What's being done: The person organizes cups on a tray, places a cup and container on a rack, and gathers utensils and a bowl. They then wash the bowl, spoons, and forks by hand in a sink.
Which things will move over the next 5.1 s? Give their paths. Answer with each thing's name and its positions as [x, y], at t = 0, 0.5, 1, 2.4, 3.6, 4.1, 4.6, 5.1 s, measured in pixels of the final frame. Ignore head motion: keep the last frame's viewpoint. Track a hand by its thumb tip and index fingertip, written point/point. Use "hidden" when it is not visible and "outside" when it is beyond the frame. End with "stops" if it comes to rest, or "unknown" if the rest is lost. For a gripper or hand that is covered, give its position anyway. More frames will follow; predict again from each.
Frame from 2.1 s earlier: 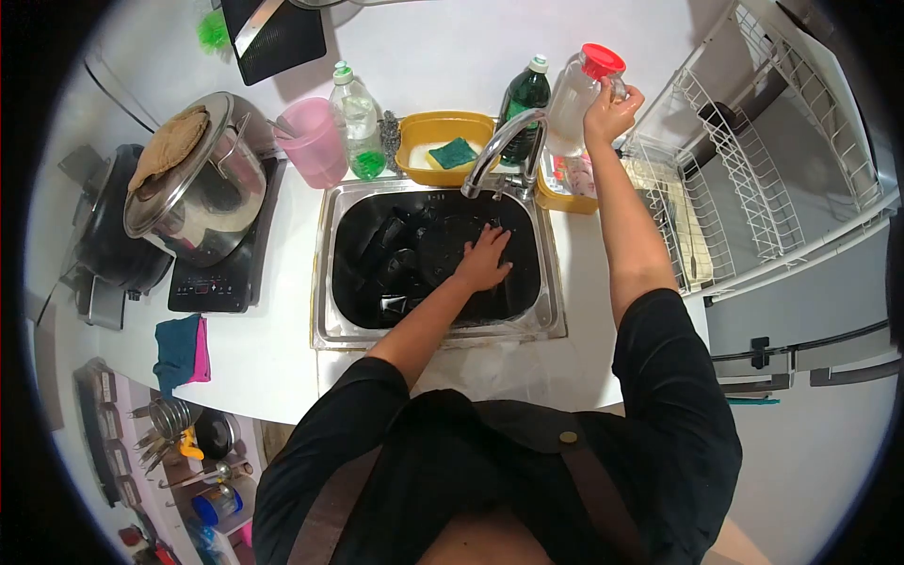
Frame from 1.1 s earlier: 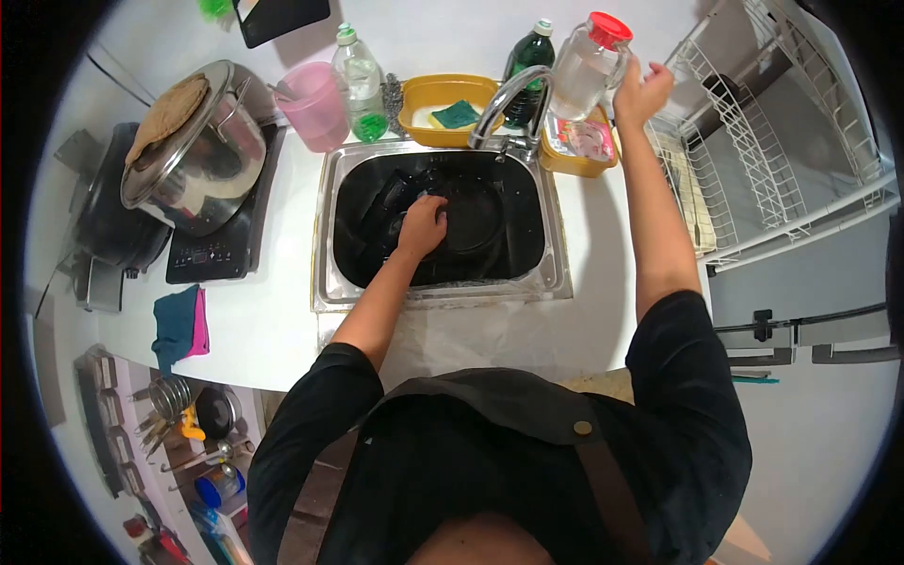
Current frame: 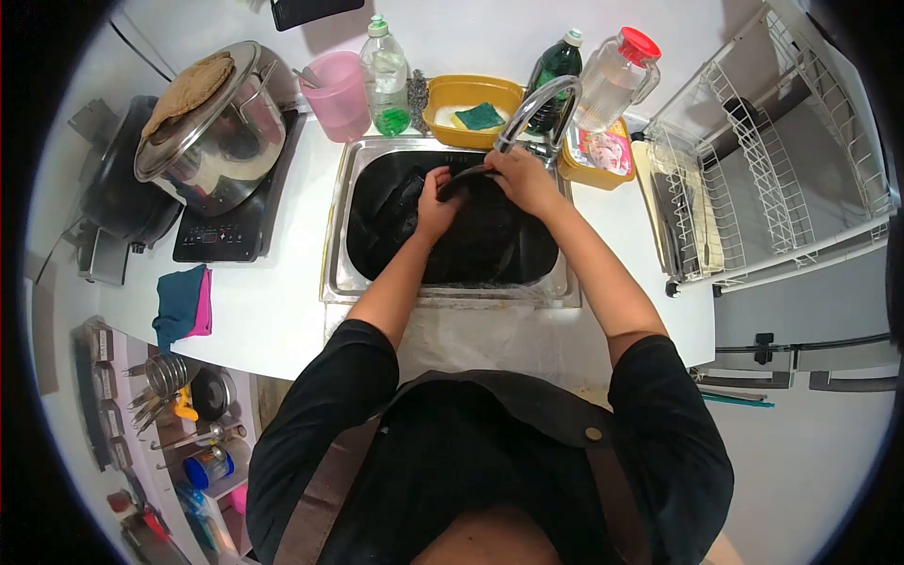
black bowl: [473, 195] [474, 213] [473, 200] [473, 201] [475, 200] [481, 205] [483, 211] [475, 217]
left hand: [464, 195]/[451, 173] [443, 227]/[454, 213] [454, 226]/[462, 209] [429, 189]/[454, 188] [439, 184]/[471, 205] [482, 216]/[482, 183] [451, 198]/[463, 185] [437, 187]/[455, 182]
right hand: [494, 174]/[494, 163] [517, 172]/[521, 174] [464, 219]/[462, 215] [481, 241]/[479, 233] [479, 201]/[476, 177] [449, 165]/[471, 152] [484, 157]/[473, 164] [453, 187]/[461, 180]

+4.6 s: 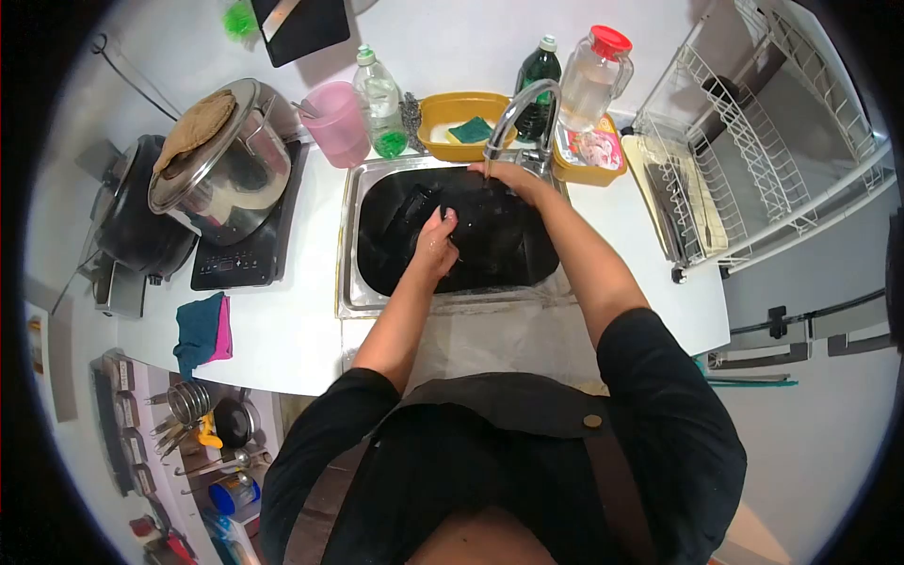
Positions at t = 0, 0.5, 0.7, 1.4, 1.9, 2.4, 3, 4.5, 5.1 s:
black bowl: [483, 219] [477, 227] [475, 227] [466, 208] [520, 241] [678, 173] [683, 151] stops
black bowl: hidden hidden hidden hidden hidden [482, 228] [482, 228] [477, 228] [501, 240]
left hand: [450, 209]/[460, 196] [437, 200]/[454, 195] [424, 201]/[449, 204] [427, 207]/[460, 206] [481, 250]/[513, 219] [555, 261]/[585, 232] [433, 276]/[431, 245] [467, 208]/[469, 198] [479, 218]/[484, 219]
right hand: [478, 167]/[469, 176] [452, 199]/[459, 192] [453, 186]/[469, 165] [478, 229]/[474, 223] [558, 195]/[542, 204] [703, 210]/[702, 201] [703, 170]/[699, 170] [452, 192]/[455, 181] [457, 198]/[479, 200]

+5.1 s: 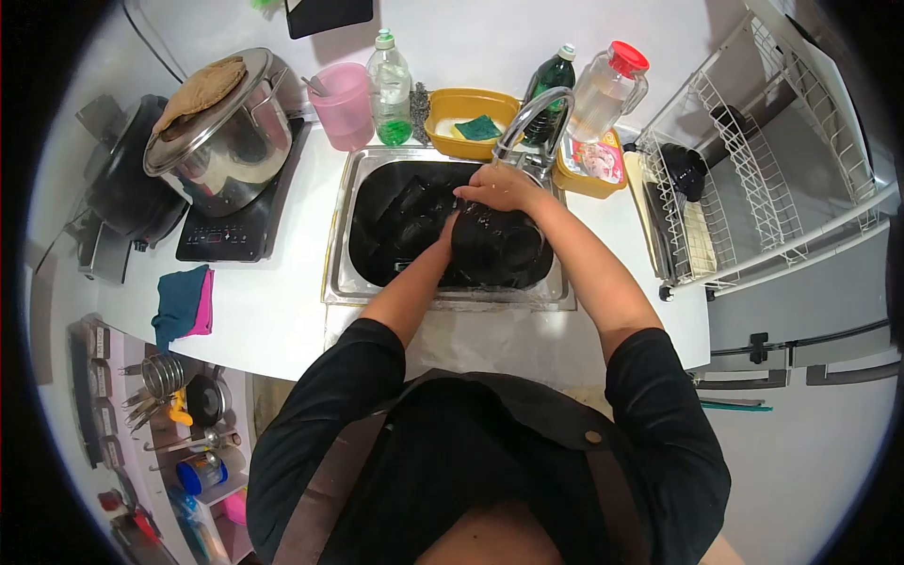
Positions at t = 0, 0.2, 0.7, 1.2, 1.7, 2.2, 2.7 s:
black bowl: [496, 240] [499, 224] [475, 223] [446, 215] [474, 230] [459, 218] [481, 222]
left hand: [476, 217]/[481, 218] [476, 201]/[486, 203] [467, 237]/[469, 211] [408, 207]/[422, 199] [428, 206]/[454, 203] [431, 199]/[463, 194] [429, 200]/[467, 205]
right hand: [460, 193]/[481, 197] [468, 173]/[482, 179] [437, 203]/[449, 187] [460, 207]/[471, 184] [445, 191]/[449, 193] [471, 244]/[471, 228] [457, 201]/[460, 197]

